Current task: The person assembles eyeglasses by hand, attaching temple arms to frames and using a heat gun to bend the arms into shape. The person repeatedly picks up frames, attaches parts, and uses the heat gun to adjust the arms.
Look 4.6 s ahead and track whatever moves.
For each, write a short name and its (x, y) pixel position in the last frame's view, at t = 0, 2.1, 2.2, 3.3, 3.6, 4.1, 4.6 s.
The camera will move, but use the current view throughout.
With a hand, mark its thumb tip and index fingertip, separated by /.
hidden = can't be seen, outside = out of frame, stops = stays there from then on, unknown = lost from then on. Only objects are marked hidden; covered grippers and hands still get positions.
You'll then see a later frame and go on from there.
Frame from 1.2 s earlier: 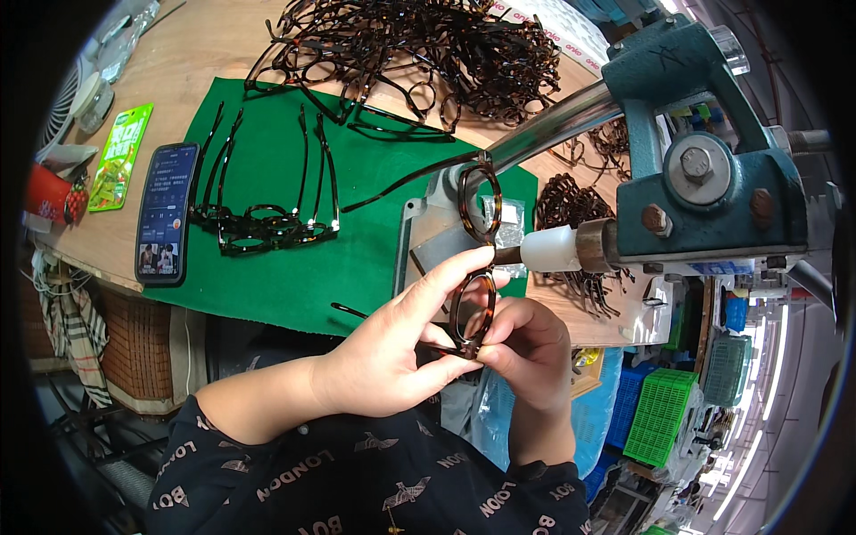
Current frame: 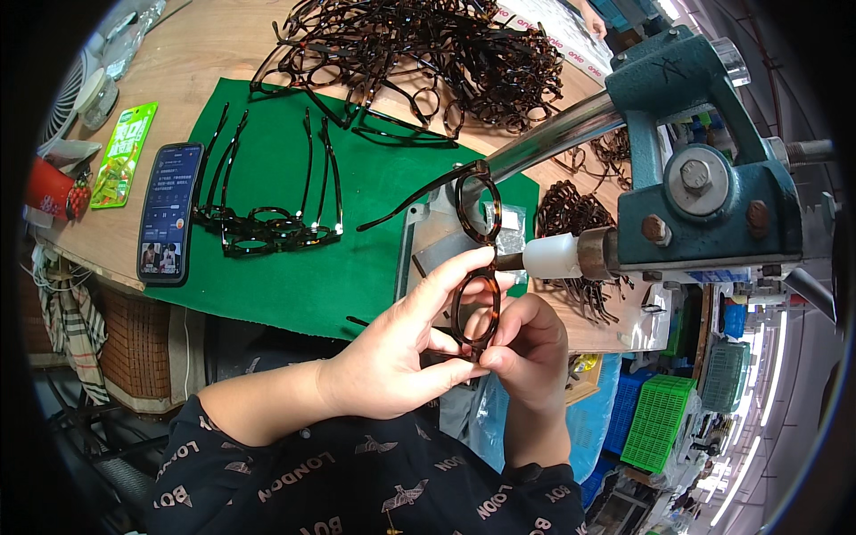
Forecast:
round tortoiseshell eyeglass frame: (480, 257) (479, 171) (466, 170) (439, 406) stops
left hand: (470, 368)/(488, 246) (513, 287)/(491, 149) (476, 297)/(458, 150) (460, 421)/(460, 421) (460, 428)/(454, 430) (459, 425)/(445, 428) (468, 431)/(458, 434)
right hand: (479, 360)/(500, 340) (671, 356)/(677, 329) (609, 349)/(615, 330) (498, 342)/(503, 339) (465, 365)/(476, 358) (462, 365)/(474, 359) (473, 363)/(482, 356)

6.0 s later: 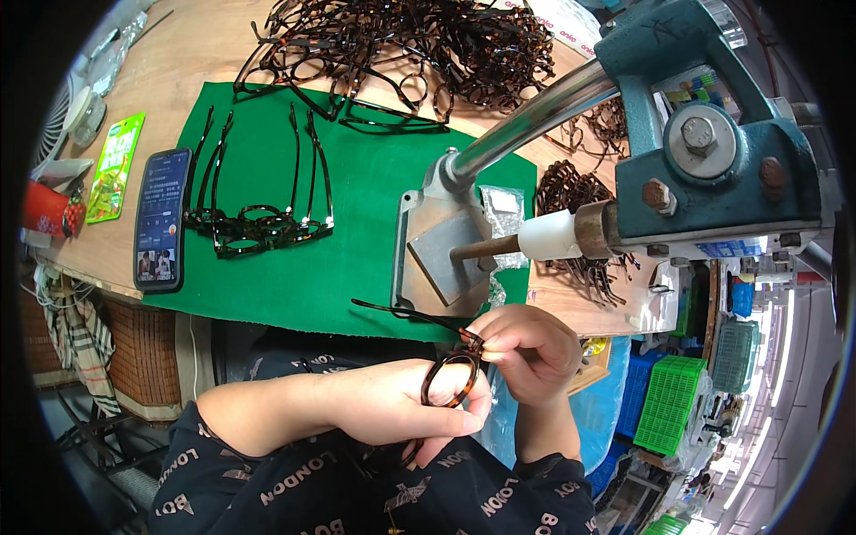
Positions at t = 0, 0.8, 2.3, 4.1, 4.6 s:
round tortoiseshell eyeglass frame: (447, 404) (531, 308) (561, 325) hidden hidden
metal press lever handle: hidden (838, 283) (778, 345) (808, 259) (808, 259)
left hand: (480, 423)/(467, 429) (581, 295)/(567, 338) (602, 287)/(600, 336) (432, 146)/(428, 136) (442, 106)/(426, 96)
right hand: (479, 351)/(489, 343) (586, 319)/(592, 314) unknown

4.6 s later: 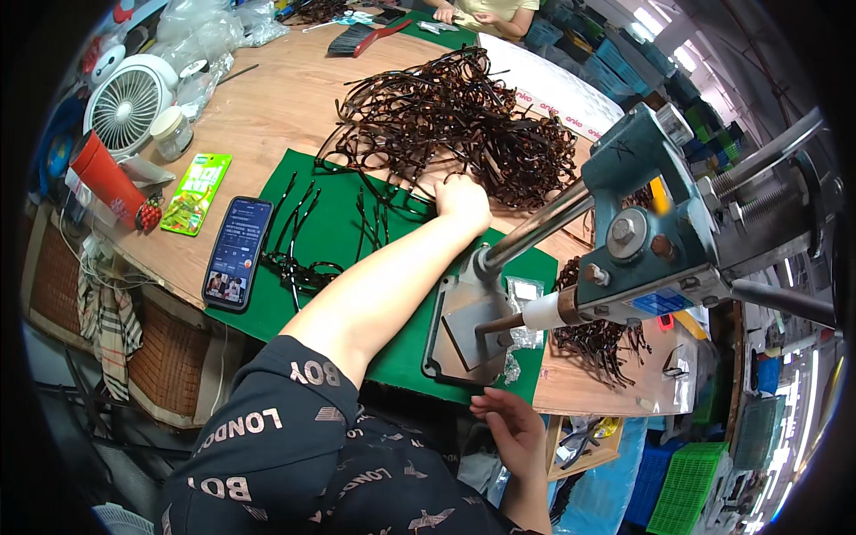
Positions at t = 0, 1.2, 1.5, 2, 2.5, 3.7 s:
round tortoiseshell eyeglass frame: hidden hidden hidden (410, 201) (427, 266) (484, 323)
left hand: (482, 206)/(469, 196) (477, 113)/(477, 102) (491, 53)/(498, 54) (402, 256)/(391, 141) (441, 372)/(397, 245) (461, 404)/(484, 319)
right hand: (487, 415)/(488, 391) (495, 416)/(493, 395) (529, 399)/(532, 392) (509, 390)/(516, 389) (513, 394)/(518, 391) (467, 396)/(478, 392)

